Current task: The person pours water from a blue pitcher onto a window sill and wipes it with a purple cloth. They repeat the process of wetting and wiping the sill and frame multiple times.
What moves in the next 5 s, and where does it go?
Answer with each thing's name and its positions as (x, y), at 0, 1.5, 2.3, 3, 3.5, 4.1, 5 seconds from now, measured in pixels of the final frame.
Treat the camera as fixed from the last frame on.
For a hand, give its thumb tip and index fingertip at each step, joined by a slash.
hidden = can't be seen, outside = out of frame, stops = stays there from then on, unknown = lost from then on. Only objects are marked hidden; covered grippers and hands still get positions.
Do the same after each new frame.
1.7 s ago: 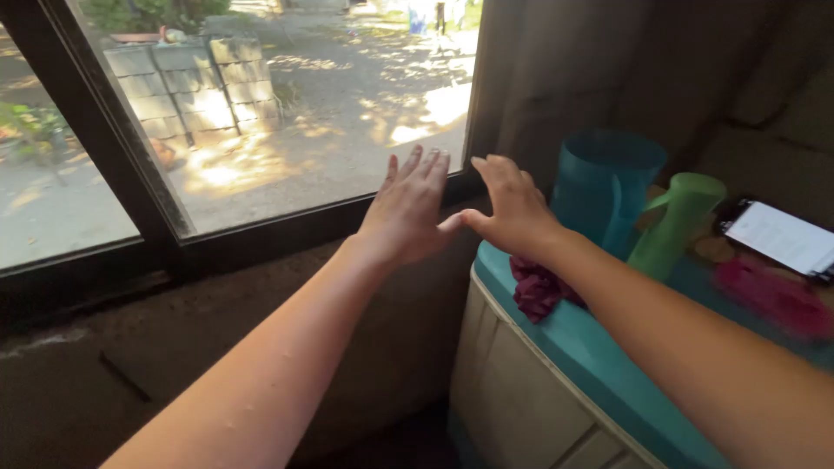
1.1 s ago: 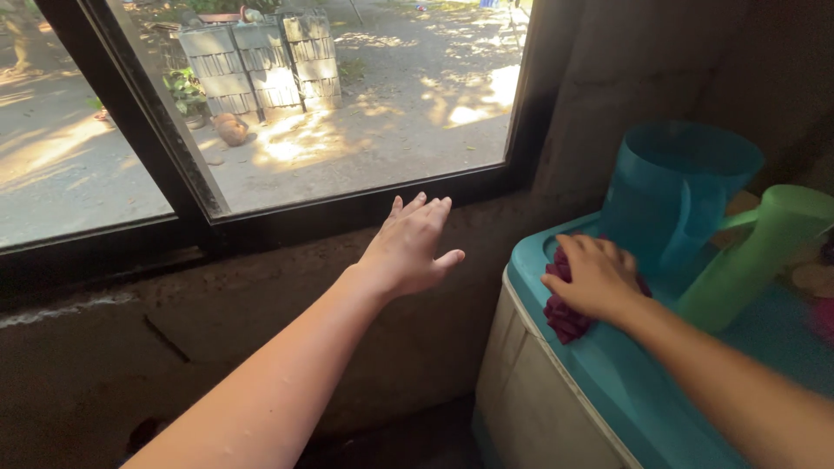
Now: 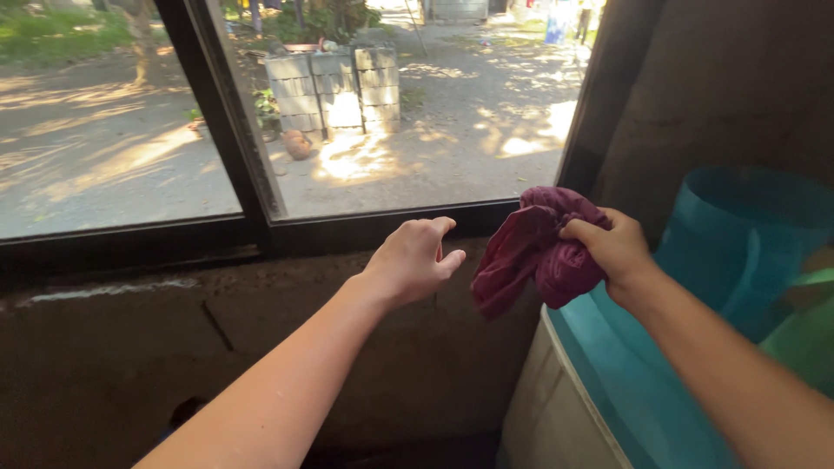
purple cloth: (541, 248) (317, 33) (190, 54) (244, 109) (300, 217) (557, 208) (645, 320)
left hand: (457, 256)/(453, 227) (237, 134)/(181, 80) (179, 92)/(194, 87) (207, 114)/(181, 90) (211, 142)/(171, 110) (412, 170)/(404, 144) (537, 191)/(544, 177)
right hand: (558, 231)/(569, 216) (386, 35)/outside (233, 94)/(213, 54) (267, 117)/(241, 83) (310, 239)/(305, 231) (578, 232)/(560, 211) (699, 180)/(707, 211)

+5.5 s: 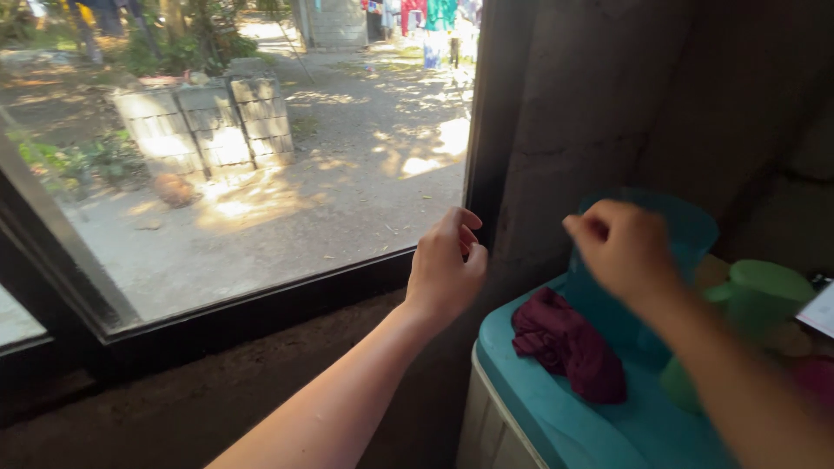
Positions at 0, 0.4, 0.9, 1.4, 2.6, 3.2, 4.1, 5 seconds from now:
translucent blue pitcher: (645, 267) (645, 267) (641, 266) (639, 263) (439, 239) (76, 366) (33, 446) outside
left hand: (472, 247)/(477, 230) (549, 281)/(559, 266) (569, 270)/(571, 248) (521, 274)/(525, 256) (343, 302)/(353, 285) outside outside outside
right hand: (570, 221)/(588, 238) (630, 337)/(673, 318) (620, 292)/(677, 303) (619, 258)/(656, 270) (475, 216)/(516, 244) (119, 326)/(168, 335) (36, 360)/(78, 398) outside

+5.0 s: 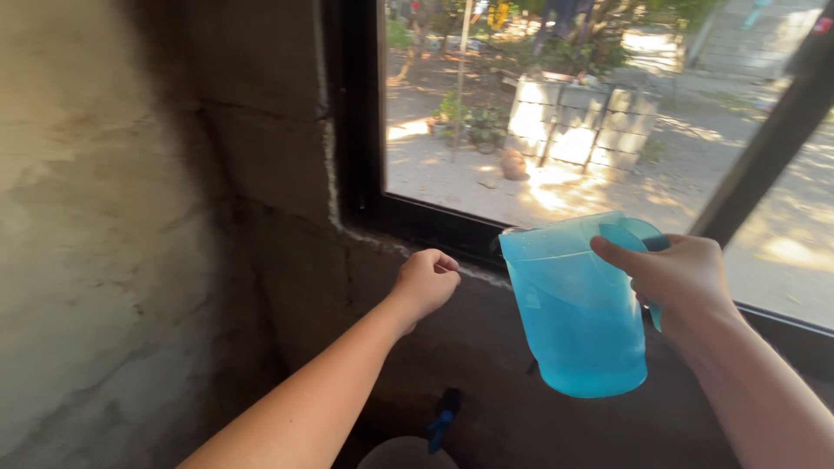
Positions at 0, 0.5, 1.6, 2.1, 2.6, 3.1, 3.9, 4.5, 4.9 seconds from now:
translucent blue pitcher: (577, 306) (488, 242) (470, 216) (571, 259) (695, 343) (785, 373) outside outside outside
left hand: (453, 278)/(458, 273) (404, 264)/(407, 261) (399, 258)/(404, 255) (458, 266)/(464, 262) (540, 290)/(545, 286) (590, 319)/(596, 314) (648, 349)/(652, 345) (744, 385)/(752, 381) (812, 403)/(823, 401)
right hand: (593, 244)/(647, 270) (512, 186)/(555, 213) (497, 159)/(530, 185) (612, 201)/(650, 240) (717, 273)/(799, 316) outside outside outside outside

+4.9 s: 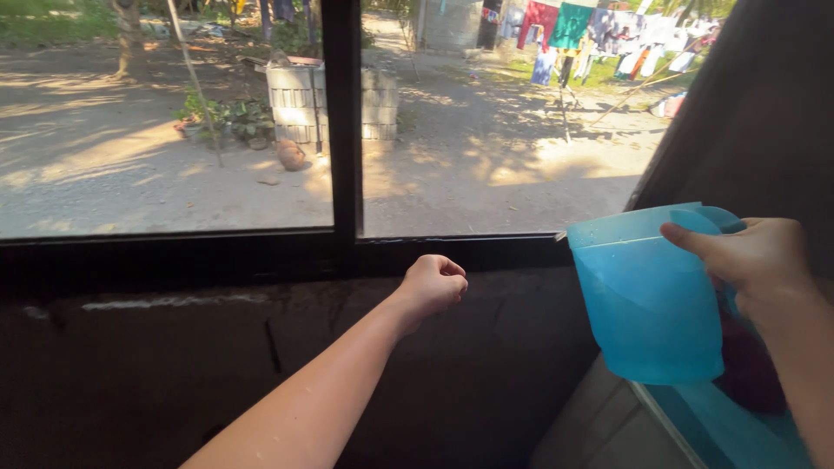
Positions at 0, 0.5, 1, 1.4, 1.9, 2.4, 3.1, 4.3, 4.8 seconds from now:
purple cloth: (748, 367) (748, 367) (748, 367) (748, 367) (748, 367) (748, 367) (691, 330) (426, 212) (366, 216)
translucent blue pitcher: (649, 293) (751, 225) (818, 236) (812, 255) (819, 264) (810, 250) stops
black-framed sliding window pane: (521, 117) (521, 117) (521, 117) (521, 117) (521, 117) (521, 117) (518, 126) (254, 107) (209, 114)
left hand: (459, 287)/(467, 282) (539, 278)/(544, 274) (572, 256)/(575, 253) (575, 255)/(576, 252) (582, 255)/(583, 253) (440, 173)/(391, 151) (340, 146)/(330, 139) outside outside
right hand: (660, 230)/(726, 256) (817, 180)/(823, 222) outside outside (830, 261)/outside (759, 278)/outside (703, 337)/(707, 309) (460, 207)/(472, 178) (406, 211)/(416, 182)

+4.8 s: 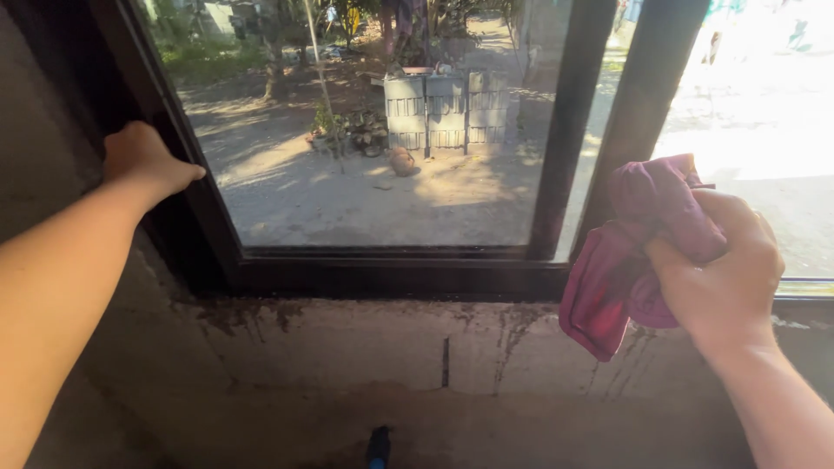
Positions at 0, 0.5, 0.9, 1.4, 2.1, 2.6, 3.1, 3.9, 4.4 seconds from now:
purple cloth: (636, 250) (649, 263) (679, 299) (798, 350) outside outside outside outside outside
black-framed sliding window pane: (384, 130) (386, 134) (477, 179) stops
left hand: (206, 173)/(163, 170) (200, 171)/(177, 180) (329, 143)/(318, 169) (573, 171)/(558, 197) outside outside outside outside outside
right hand: (666, 244)/(676, 210) (675, 247)/(700, 223) (687, 299)/(702, 260) (818, 330)/(811, 298) outside outside outside outside outside

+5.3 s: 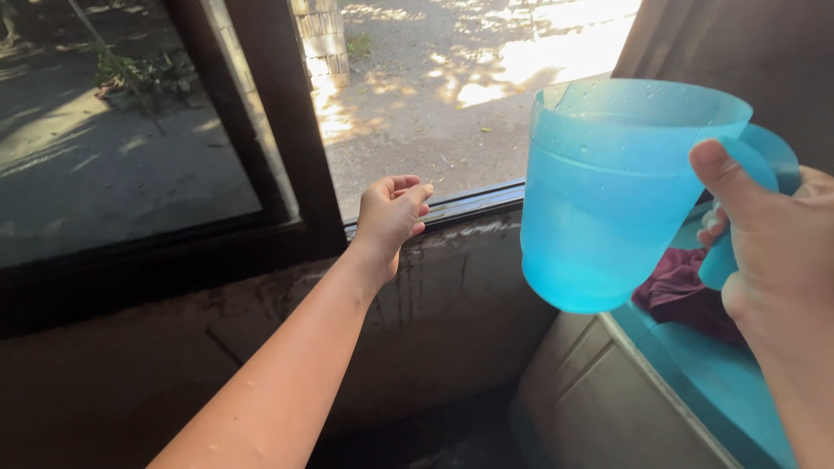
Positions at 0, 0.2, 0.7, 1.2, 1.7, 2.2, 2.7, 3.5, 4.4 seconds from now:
translucent blue pitcher: (615, 195) (574, 238) (510, 293) (453, 289) (431, 283) (472, 252) (583, 217) (614, 184) (620, 163)
left hand: (428, 187)/(422, 183) (400, 197)/(398, 193) (339, 240)/(345, 225) (322, 277)/(329, 263) (351, 278)/(361, 263) (379, 253)/(386, 245) (463, 233)/(437, 222) (526, 221)/(508, 225) (559, 191)/(545, 200)
right hand: (703, 135)/(739, 201) (657, 186)/(691, 249) (583, 248)/(611, 296) (504, 234)/(544, 274) (457, 224)/(520, 252) (502, 195)/(562, 230) (602, 173)/(671, 197) (648, 148)/(719, 173) (663, 146)/(724, 169)

